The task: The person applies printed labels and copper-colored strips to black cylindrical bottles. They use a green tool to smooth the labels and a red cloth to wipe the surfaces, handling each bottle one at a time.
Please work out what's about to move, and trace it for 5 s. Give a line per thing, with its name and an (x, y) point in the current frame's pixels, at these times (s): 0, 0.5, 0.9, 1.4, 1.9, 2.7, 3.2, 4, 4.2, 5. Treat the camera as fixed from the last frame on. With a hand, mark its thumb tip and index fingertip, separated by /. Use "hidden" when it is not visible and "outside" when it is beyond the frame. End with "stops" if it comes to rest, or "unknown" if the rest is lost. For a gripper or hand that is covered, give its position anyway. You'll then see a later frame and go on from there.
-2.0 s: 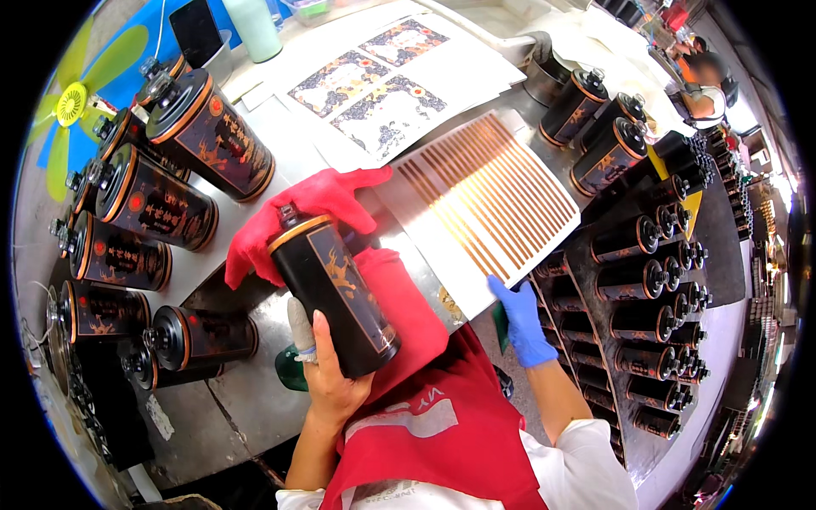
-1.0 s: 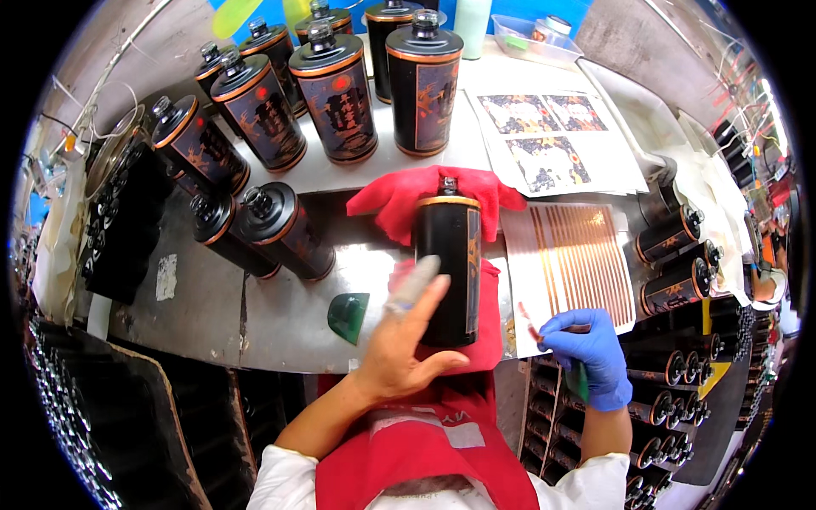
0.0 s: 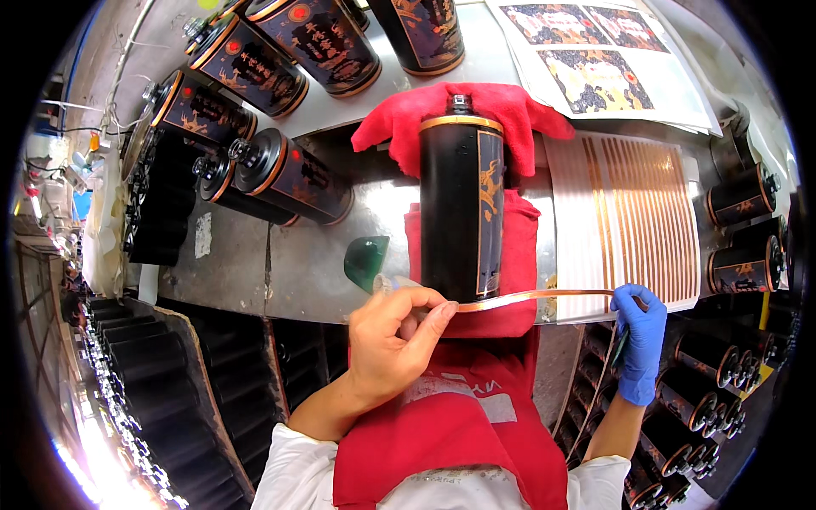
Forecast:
copper-colored strip: (533, 295) (539, 300) (560, 315) (532, 305) (528, 305) (529, 305) (517, 306) (498, 312) (499, 312) (461, 317)
green scraper: (618, 347) (629, 352) (639, 368) (623, 352) (616, 346) (611, 340) (607, 340) (598, 373) (596, 370) (538, 361)
left hand: (447, 308)/(439, 303) (452, 302)/(426, 279) (450, 308)/(473, 301) (441, 309)/(429, 306) (441, 309)/(421, 286) (456, 311)/(424, 276) (464, 328)/(439, 265) (450, 315)/(428, 227) (444, 302)/(434, 227) (455, 322)/(402, 227)
right hand: (620, 292)/(616, 295) (630, 294)/(627, 295) (650, 310)/(649, 312) (620, 297)/(618, 298) (615, 293)/(612, 294) (609, 288)/(608, 288) (605, 288)/(605, 286) (578, 313)/(584, 311) (582, 311)/(588, 310) (518, 305)/(522, 304)

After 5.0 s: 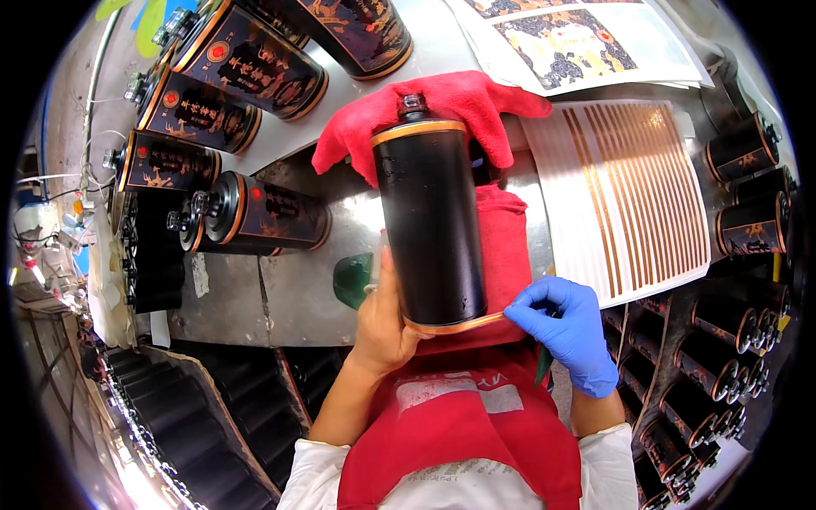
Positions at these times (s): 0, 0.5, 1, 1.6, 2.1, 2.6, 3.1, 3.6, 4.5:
green scraper: (543, 363) (552, 362) (522, 368) (522, 380) (539, 364) (575, 325) (586, 292) (560, 295) (495, 347)
left hand: (451, 334)/(378, 247) (455, 336)/(434, 249) (464, 340)/(393, 249) (471, 329)/(418, 241) (457, 346)/(388, 245) (452, 317)/(388, 224) (450, 316)/(386, 221) (453, 312)/(385, 215) (466, 311)/(462, 237)
right hand: (515, 309)/(520, 306) (518, 311)/(521, 309) (484, 315)/(487, 313) (478, 325)/(482, 319) (501, 308)/(503, 302) (576, 239)/(549, 263) (607, 212)/(563, 238) (567, 247)/(543, 242) (496, 349)/(519, 310)

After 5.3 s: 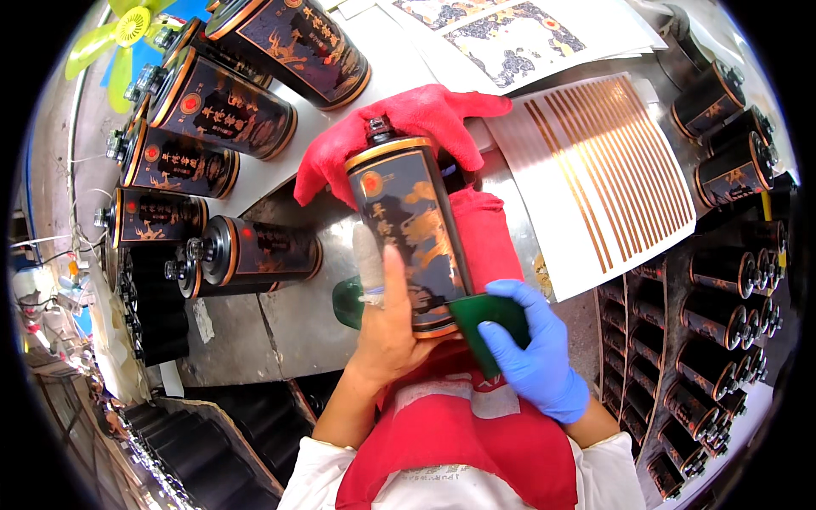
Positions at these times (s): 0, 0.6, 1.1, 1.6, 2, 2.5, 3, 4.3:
black cylindrical bottle: (408, 233) (406, 235) (405, 232) (407, 233) (410, 230) (416, 224) (430, 237) (184, 280)
copper-colored strip: (436, 331) (441, 332) (435, 332) (441, 327) (435, 323) (423, 322) (446, 337) hidden
green scraper: (488, 328) (499, 304) (491, 318) (498, 312) (506, 314) (552, 219) (457, 112) (172, 338)
left hand: (455, 326)/(383, 249) (450, 326)/(374, 252) (443, 326)/(378, 253) (452, 322)/(392, 248) (431, 323)/(365, 278) (485, 325)/(507, 294) (462, 319)/(397, 277) (153, 314)/(138, 328)
right hand: (487, 327)/(492, 287) (497, 302)/(509, 266) (490, 311)/(499, 274) (489, 310)/(497, 273) (503, 303)/(511, 266) (534, 158)/(528, 165) (380, 126)/(398, 119) (143, 321)/(144, 306)

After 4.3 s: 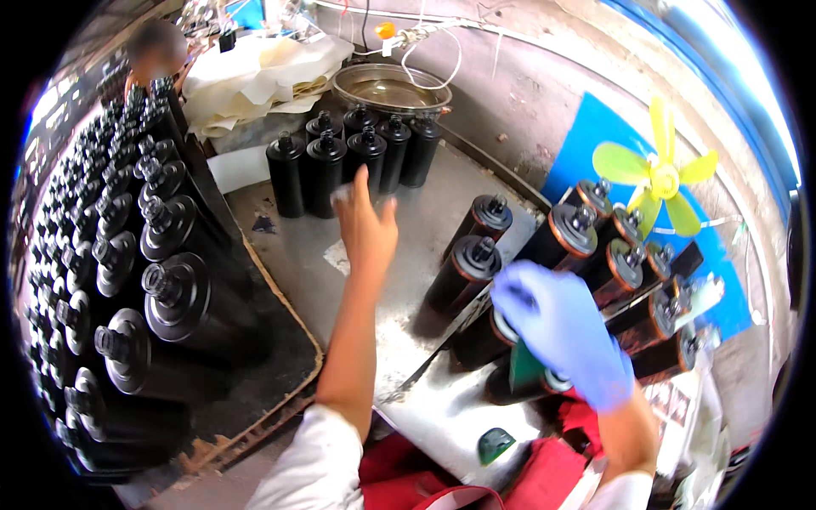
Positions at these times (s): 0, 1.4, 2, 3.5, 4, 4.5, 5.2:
black cylindrical bottle: (365, 162) (450, 418) (579, 462) (608, 462) stops
green scraper: (524, 366) outside outside outside (597, 494) (595, 491) outside
printed label: (651, 431) (651, 431) (651, 431) (606, 504) (581, 472) (576, 470) (589, 470)
left hand: (391, 204)/(363, 171) (451, 390)/(437, 387) (598, 466)/(610, 422) (598, 474)/(598, 469) (596, 440)/(593, 441) (588, 429)/(592, 412) (579, 479)/(599, 435)
right hand: (506, 294)/(511, 286) (580, 509)/(577, 501) (570, 484)/(577, 471) outside/(622, 495) (610, 458)/(604, 456) (607, 456)/(603, 457) (585, 479)/(582, 481)

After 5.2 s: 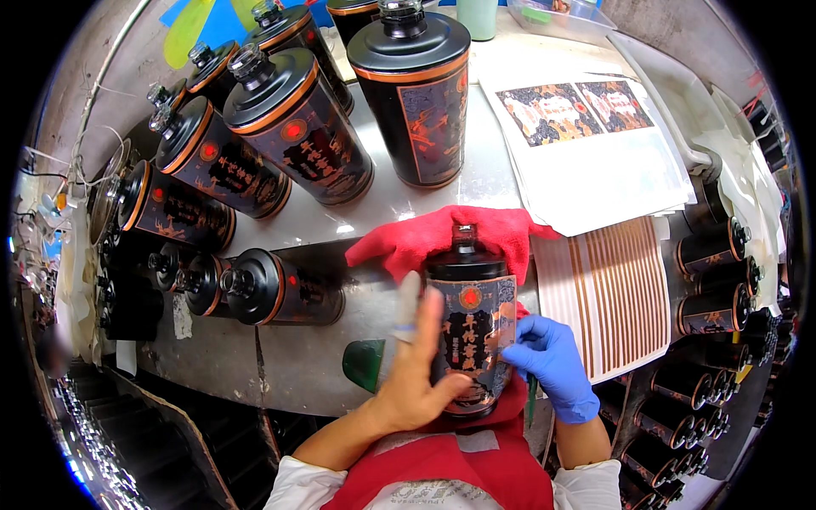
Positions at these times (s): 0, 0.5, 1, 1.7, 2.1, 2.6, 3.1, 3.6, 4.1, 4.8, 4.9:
green scraper: (530, 398) (531, 347) (530, 345) (523, 332) (538, 386) (528, 411) (508, 402) (525, 364) (479, 416) (511, 399) (510, 347)
green scraper: (363, 363) (363, 363) (363, 363) (363, 363) (363, 363) (363, 363) (363, 363) (363, 363) (363, 363) (367, 360) (406, 342)
left hand: (464, 366)/(433, 290) (421, 279)/(423, 268) (441, 281)/(434, 268) (448, 258)/(434, 255) (431, 330)/(419, 280) (445, 348)/(434, 279) (461, 357)/(420, 271) (459, 365)/(422, 275) (425, 408)/(402, 312) (376, 354)/(363, 330) (408, 326)/(392, 306)
right hand: (502, 340)/(507, 339) (504, 284)/(503, 291) (506, 279)/(507, 285) (499, 264)/(501, 265) (511, 332)/(508, 332) (502, 363)/(510, 346) (479, 353)/(509, 266) (531, 297)/(512, 266) (498, 404)/(496, 373) (502, 395)/(521, 377) (512, 340)/(533, 311)

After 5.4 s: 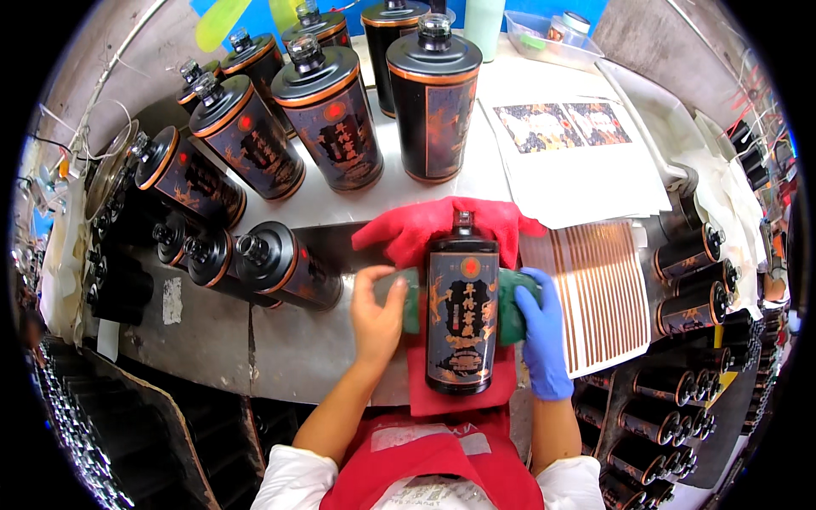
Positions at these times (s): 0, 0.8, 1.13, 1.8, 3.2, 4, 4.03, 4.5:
green scraper: (515, 303) (487, 325) (504, 329) (481, 409) (450, 365) (444, 389) (447, 411) (554, 402)
green scraper: (400, 300) (440, 335) (413, 335) (363, 332) (360, 338) stops
printed label: (462, 316) (462, 316) (462, 316) (462, 316) (477, 299) (478, 308) (480, 314) (482, 315)
left hand: (401, 282)/(392, 272) (438, 326)/(418, 307) (404, 321)/(394, 310) (369, 335)/(352, 312) (447, 382)/(413, 349) (454, 389)/(402, 333) (459, 390)/(405, 326) (480, 388)/(439, 306)
right hand: (520, 290)/(523, 271) (499, 320)/(514, 291) (508, 319)/(514, 297) (492, 404)/(499, 396) (475, 373)/(467, 368) (474, 396)/(458, 391) (477, 415)/(463, 410) (573, 367)/(564, 376)

